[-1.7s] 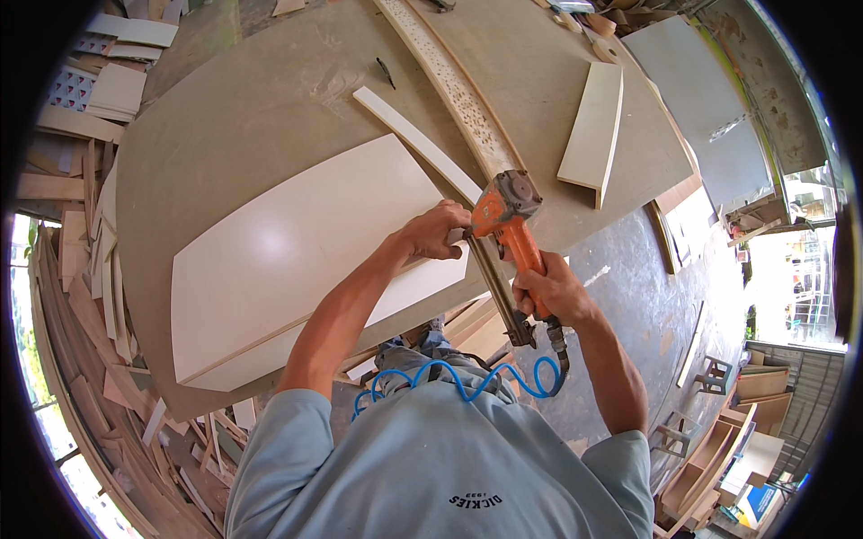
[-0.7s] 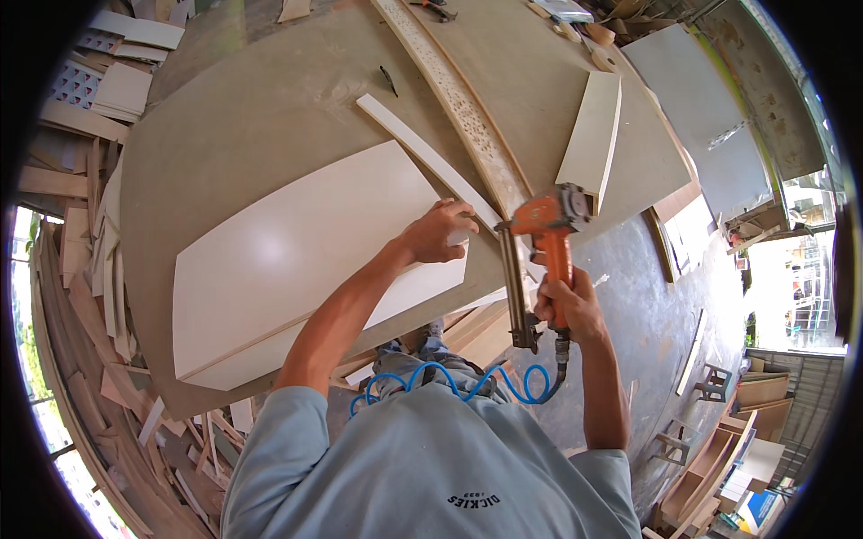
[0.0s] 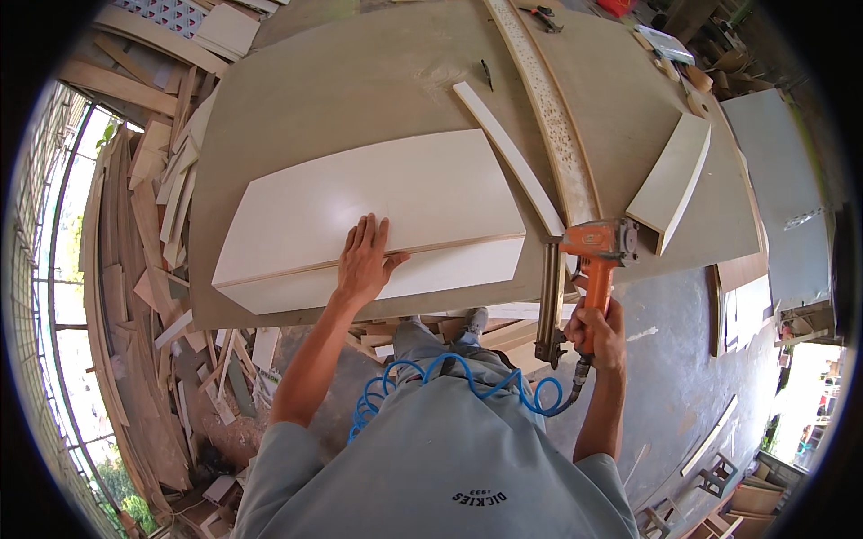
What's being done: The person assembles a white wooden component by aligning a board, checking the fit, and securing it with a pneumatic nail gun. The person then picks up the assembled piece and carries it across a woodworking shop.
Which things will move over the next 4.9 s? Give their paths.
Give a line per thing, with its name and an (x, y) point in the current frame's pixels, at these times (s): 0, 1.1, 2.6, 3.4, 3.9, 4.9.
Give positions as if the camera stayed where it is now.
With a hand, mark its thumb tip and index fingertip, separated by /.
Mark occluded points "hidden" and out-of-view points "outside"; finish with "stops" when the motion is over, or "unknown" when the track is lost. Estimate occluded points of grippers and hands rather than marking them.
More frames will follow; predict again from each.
orange pneumatic nail gun: (591, 259) (495, 268) (526, 250) (528, 251) (527, 248) (541, 246)
right hand: (582, 309)/(579, 309) (483, 324)/(486, 303) (514, 301)/(515, 280) (518, 300)/(519, 277) (517, 300)/(518, 278) (528, 296)/(525, 276)

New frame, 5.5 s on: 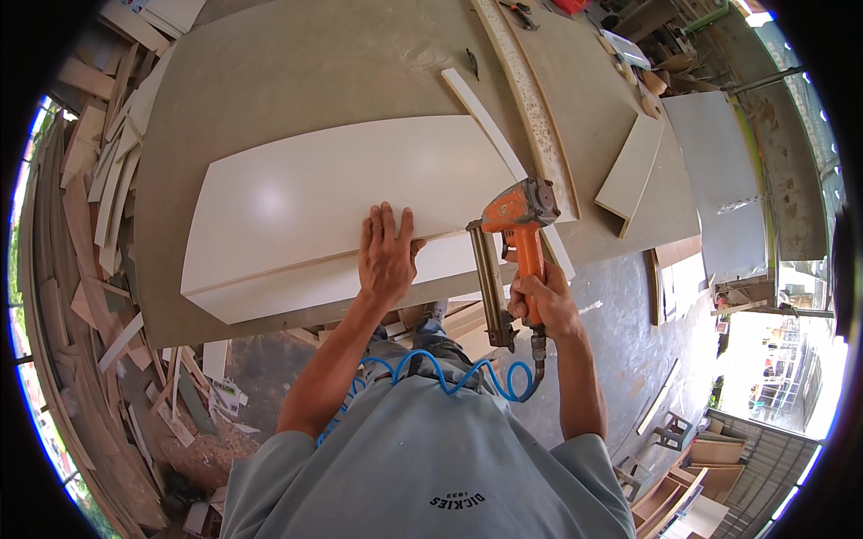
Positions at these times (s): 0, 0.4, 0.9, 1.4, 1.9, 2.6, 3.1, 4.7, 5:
orange pneumatic nail gun: (520, 230) (517, 230) (516, 226) (521, 225) (489, 230) (476, 231) (475, 232) (436, 241) (453, 240)
large white wooden board assembly: (357, 195) (355, 196) (353, 196) (353, 197) (352, 200) (348, 201) (348, 202) (338, 204) (332, 205)
right hand: (519, 279)/(510, 259) (514, 280)/(506, 260) (517, 278)/(507, 258) (520, 274)/(510, 256) (494, 287)/(482, 264) (479, 289)/(470, 267) (477, 290)/(468, 269) (449, 300)/(435, 282) (454, 301)/(444, 275)

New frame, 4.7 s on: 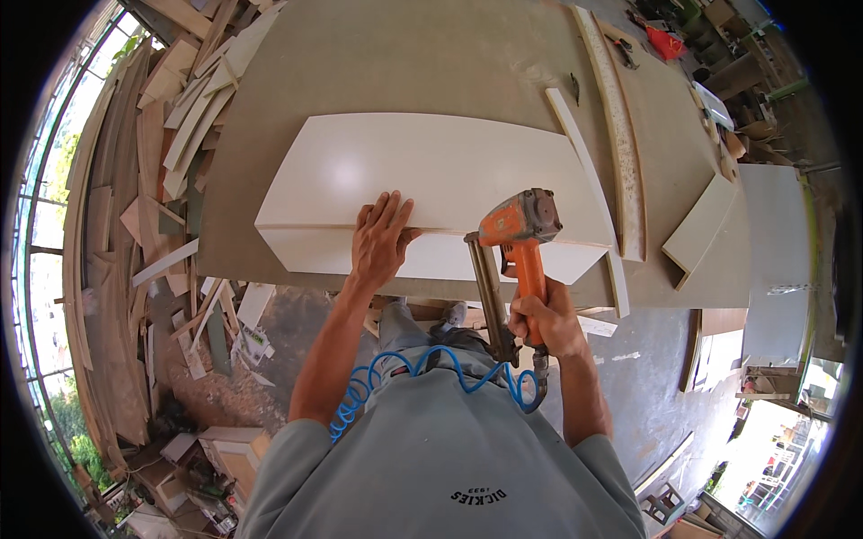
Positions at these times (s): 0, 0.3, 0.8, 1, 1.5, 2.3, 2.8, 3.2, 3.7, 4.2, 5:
orange pneumatic nail gun: (520, 243) (536, 246) (532, 249) (529, 249) (524, 247) (518, 241) (515, 241) (518, 240) (551, 260) (524, 251) (521, 250)
left hand: (417, 230)/(409, 202) (321, 214)/(297, 197) (265, 232)/(273, 234) (265, 238)/(270, 230) (266, 239)/(266, 222) (273, 236)/(268, 227) (259, 233)/(261, 221) (439, 232)/(433, 200) (442, 238)/(436, 208) stops
right hand: (519, 301)/(509, 281) (524, 302)/(519, 277) (516, 304)/(514, 277) (513, 305)/(512, 279) (511, 302)/(510, 277) (508, 295)/(502, 272) (503, 294)/(501, 271) (505, 294)/(500, 270) (527, 314)/(528, 286) (504, 307)/(508, 282) (503, 306)/(504, 282)

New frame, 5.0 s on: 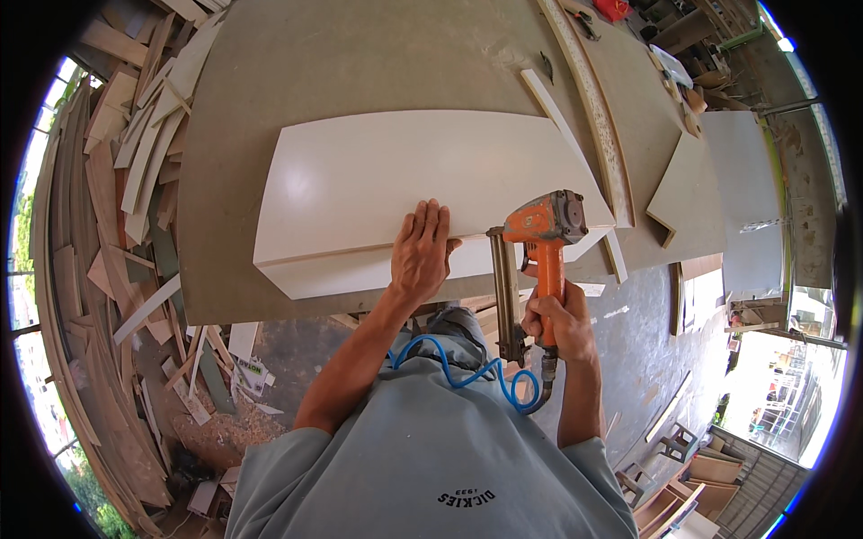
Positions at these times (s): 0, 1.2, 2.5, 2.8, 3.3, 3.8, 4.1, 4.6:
orange pneumatic nail gun: (543, 243) (542, 241) (547, 247) (516, 239) (505, 237) (503, 238) (501, 240) (539, 252)
left hand: (456, 238)/(443, 210) (455, 238)/(443, 209) (452, 237)/(439, 213) (410, 239)/(395, 210) (414, 239)/(399, 211) (414, 240)/(400, 212) (413, 239)/(399, 211) (441, 234)/(405, 213)
right hand: (538, 300)/(529, 275) (536, 298)/(527, 273) (536, 301)/(527, 277) (511, 302)/(503, 274) (500, 300)/(491, 274) (498, 300)/(491, 275) (496, 304)/(488, 278) (530, 305)/(521, 278)

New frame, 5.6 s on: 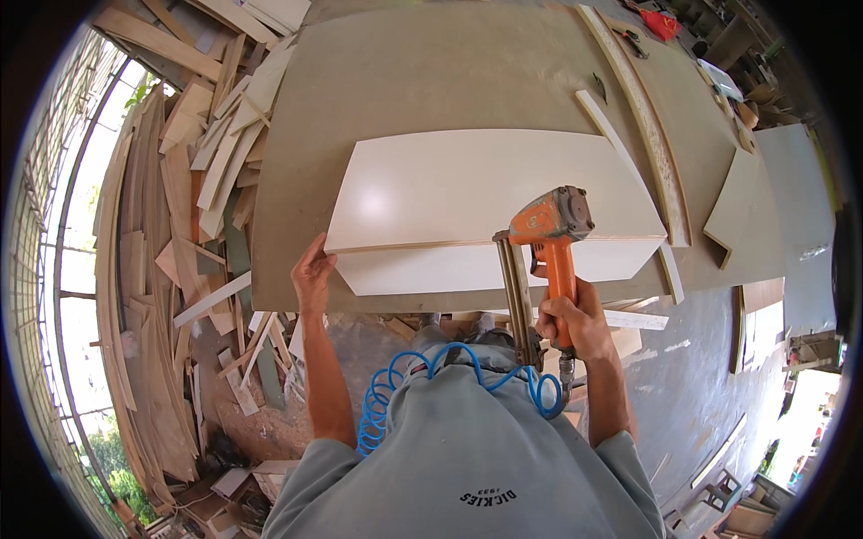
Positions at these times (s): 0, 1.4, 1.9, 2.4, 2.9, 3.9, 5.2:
orange pneumatic nail gun: (552, 241) (521, 252) (509, 246) (512, 248) (507, 251) (473, 245) (457, 238)
large white wooden board assembly: (485, 199) (464, 202) (461, 202) (462, 202) (464, 204) (457, 201) (452, 198)
left hand: (337, 257)/(324, 234) (356, 238)/(349, 227) (356, 239)/(348, 231) (356, 239)/(349, 231) (354, 241)/(349, 231) (356, 257)/(352, 245) (358, 258)/(353, 246)
right hand: (549, 302)/(539, 278) (506, 314)/(508, 288) (499, 308)/(500, 288) (498, 308)/(501, 283) (489, 308)/(492, 287) (460, 306)/(465, 281) (452, 299)/(454, 276)

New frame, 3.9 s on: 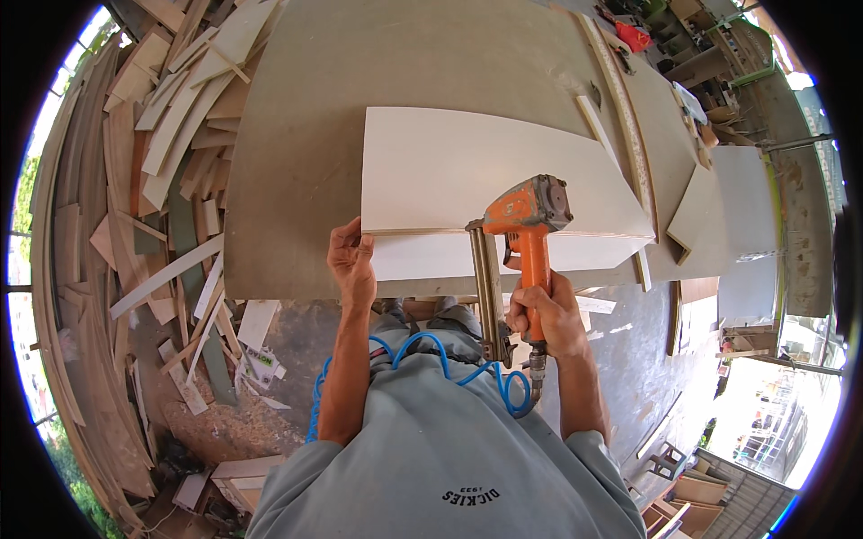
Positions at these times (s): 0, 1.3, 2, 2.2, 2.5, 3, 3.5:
orange pneumatic nail gun: (529, 232) (520, 224) (492, 225) (492, 229) (490, 230) (523, 237) (525, 241)
left hand: (369, 236)/(362, 221) (372, 236)/(364, 222) (372, 238)/(366, 224) (371, 238)/(367, 225) (370, 239)/(364, 225) (430, 230)/(367, 208) (370, 236)/(352, 210)
right hand: (521, 291)/(511, 266) (519, 285)/(506, 261) (490, 289)/(479, 265) (486, 294)/(476, 268) (485, 292)/(476, 270) (513, 295)/(503, 267) (519, 304)/(507, 273)

